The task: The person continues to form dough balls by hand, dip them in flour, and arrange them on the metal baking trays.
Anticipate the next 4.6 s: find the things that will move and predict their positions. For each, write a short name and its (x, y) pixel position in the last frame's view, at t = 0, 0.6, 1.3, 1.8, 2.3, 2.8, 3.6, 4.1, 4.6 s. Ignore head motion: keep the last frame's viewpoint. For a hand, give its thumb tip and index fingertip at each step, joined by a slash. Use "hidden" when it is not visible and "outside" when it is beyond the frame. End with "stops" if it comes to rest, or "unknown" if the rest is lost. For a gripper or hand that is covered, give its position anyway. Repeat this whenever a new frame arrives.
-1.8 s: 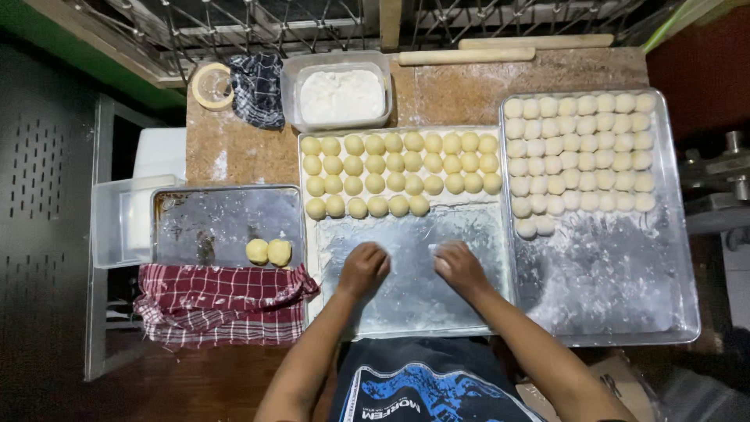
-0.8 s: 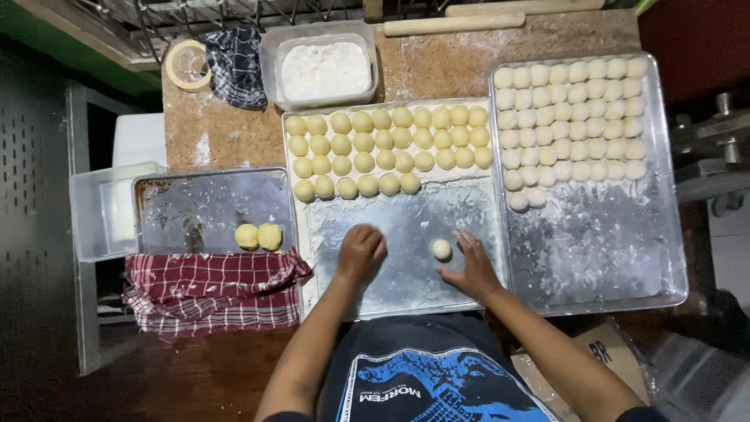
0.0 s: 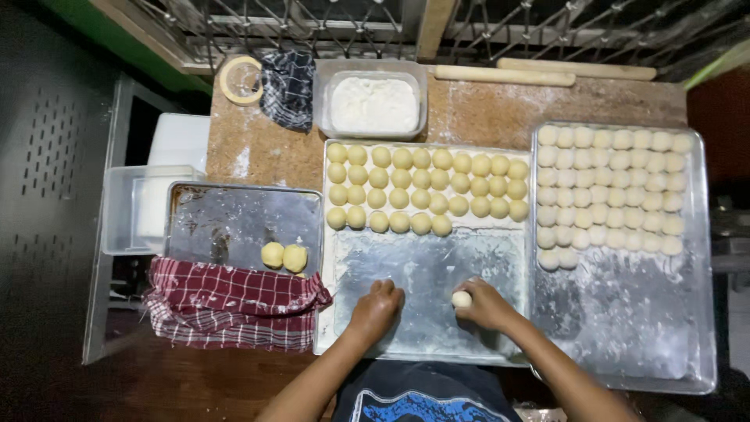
dough ball: (462, 300) (390, 113) hidden hidden hidden hidden (593, 255) (580, 258) (580, 258)
dough ball: hidden hidden hidden hidden hidden hidden (430, 264) (438, 262) (580, 282)
left hand: (396, 306)/(398, 297) (372, 111)/(367, 109) (364, 105)/(363, 109) (362, 117)/(364, 108) (363, 115)/(363, 105) (369, 113)/(370, 107) (439, 266)/(436, 258) (448, 268)/(447, 254) (480, 296)/(480, 274)
right hand: (456, 311)/(456, 292) (383, 122)/(388, 108) (382, 108)/(385, 112) (383, 123)/(379, 107) (383, 118)/(381, 107) (385, 122)/(380, 109) (579, 268)/(582, 259) (585, 272)/(600, 265) (563, 291)/(573, 273)

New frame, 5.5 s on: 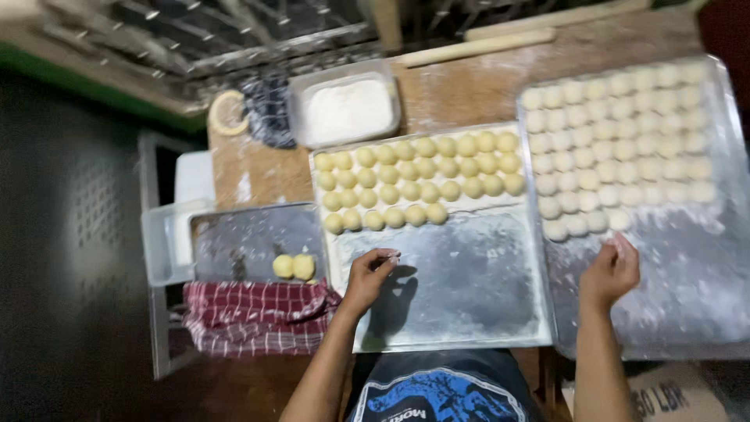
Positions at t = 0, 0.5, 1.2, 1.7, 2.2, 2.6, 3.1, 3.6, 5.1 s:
dough ball: (282, 266) (278, 270) (273, 274) (384, 288) hidden hidden hidden hidden hidden
dough ball: (304, 266) (304, 266) (303, 275) (439, 270) (449, 277) hidden hidden hidden hidden
left hand: (397, 264)/(395, 255) (283, 247)/(281, 240) (278, 282)/(272, 267) (387, 299)/(381, 279) (422, 283)/(410, 257) (429, 303)/(421, 287) (421, 293)/(418, 281) (428, 279)/(427, 271) (397, 281)/(394, 280)
right hand: (604, 245)/(614, 237) (381, 215)/(381, 213) (302, 281)/(306, 267) (429, 276)/(427, 268) (443, 279)/(447, 261) (447, 293)/(441, 280) (439, 295)/(439, 284) (436, 282)/(439, 276) (465, 273)/(470, 270)

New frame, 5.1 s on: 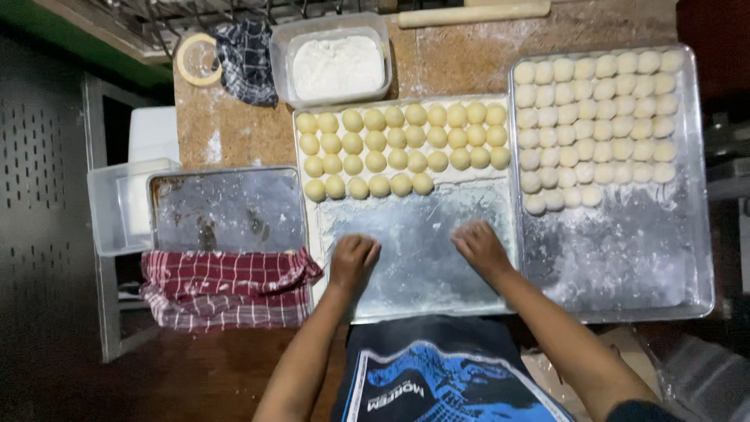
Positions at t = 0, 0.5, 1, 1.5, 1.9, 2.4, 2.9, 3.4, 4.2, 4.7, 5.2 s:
dough ball: hidden hidden hidden hidden hidden hidden hidden hidden hidden (390, 255) (363, 182)
dough ball: hidden hidden hidden hidden hidden hidden hidden hidden (451, 248) (445, 254) (412, 179)
left hand: (381, 244)/(378, 243) (393, 261)/(391, 257) (414, 246)/(410, 244) (395, 237)/(393, 236) (392, 242)/(386, 246) (412, 256)/(408, 254) (404, 243)/(400, 244) (398, 264)/(395, 262) (414, 257)/(410, 255) (398, 265)/(386, 249) (373, 191)/(364, 173)
right hand: (448, 240)/(452, 237) (444, 260)/(447, 259) (421, 250)/(424, 245) (440, 237)/(442, 235) (447, 240)/(450, 236) (434, 255)/(437, 253) (437, 242)/(440, 241) (442, 259)/(445, 257) (450, 267)/(463, 237) (442, 266)/(441, 248) (406, 188)/(406, 169)

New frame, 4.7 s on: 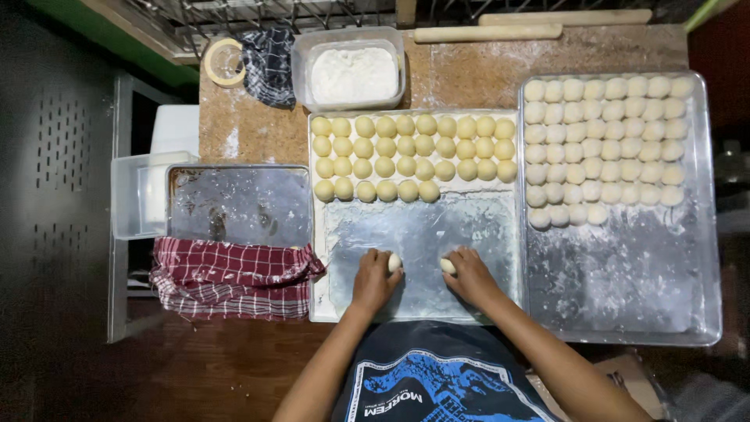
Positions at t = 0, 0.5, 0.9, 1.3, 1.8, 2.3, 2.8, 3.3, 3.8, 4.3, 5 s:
dough ball: (394, 263) (373, 190) (362, 137) (352, 90) hidden hidden hidden hidden hidden (358, 89) (511, 237)
dough ball: (448, 266) (419, 189) (371, 95) (363, 87) (367, 82) (365, 84) (366, 83) (359, 78) (391, 102) (432, 132) (646, 217)
left hand: (401, 273)/(390, 257) (382, 198)/(374, 181) (354, 93)/(349, 87) (347, 93)/(349, 84) (343, 90)/(346, 81) (349, 88)/(350, 79) (345, 88)/(345, 82) (345, 93)/(347, 85) (348, 97)/(351, 88) (365, 89)/(367, 90) (521, 239)/(519, 237)
right hand: (444, 277)/(444, 260) (413, 198)/(415, 180) (367, 96)/(372, 93) (364, 99)/(364, 92) (371, 100)/(374, 94) (364, 90)/(362, 78) (367, 92)/(363, 82) (361, 93)/(359, 79) (360, 102)/(357, 91) (427, 141)/(427, 128) (621, 237)/(635, 222)

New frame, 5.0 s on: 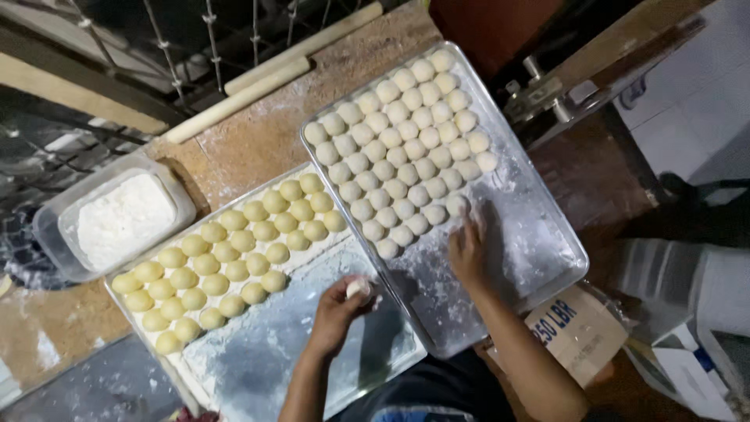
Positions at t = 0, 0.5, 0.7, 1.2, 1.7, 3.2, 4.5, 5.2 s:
dough ball: (359, 290) (396, 274) (431, 258) (509, 196) (466, 188) hidden hidden hidden
left hand: (366, 288)/(368, 281) (405, 273)/(404, 262) (436, 265)/(435, 246) (417, 286)/(407, 260) (401, 294)/(393, 275) outside outside outside
right hand: (457, 225)/(458, 207) (458, 209)/(463, 190) (445, 245)/(445, 227) (485, 210)/(504, 196) (464, 209)/(471, 193) outside outside outside

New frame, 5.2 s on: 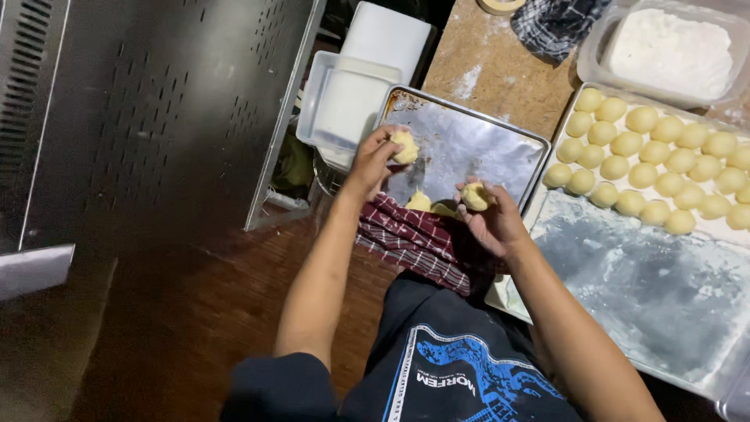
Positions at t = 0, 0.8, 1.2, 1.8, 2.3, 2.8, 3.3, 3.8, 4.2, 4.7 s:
yellow dough piece: (403, 147) (717, 306) (661, 291) (615, 282) hidden hidden hidden hidden hidden hidden
yellow dough piece: (475, 196) (651, 293) (651, 293) (659, 301) hidden hidden hidden hidden hidden (679, 305)
left hand: (403, 150)/(407, 134) (716, 298)/(722, 286) (638, 316)/(655, 299) (613, 304)/(621, 291) (621, 307)/(626, 295) (627, 297)/(633, 283) (636, 287)/(636, 278) (622, 268)/(622, 263) (618, 264)/(617, 260) (603, 280)/(600, 276)
right hand: (481, 193)/(469, 182) (654, 323)/(709, 313) (676, 315)/(708, 295) (640, 313)/(645, 306) (650, 313)/(653, 301) (632, 301)/(640, 295) (625, 293)/(631, 292) (650, 281)/(658, 276) (640, 285)/(641, 281) (659, 304)/(666, 302)

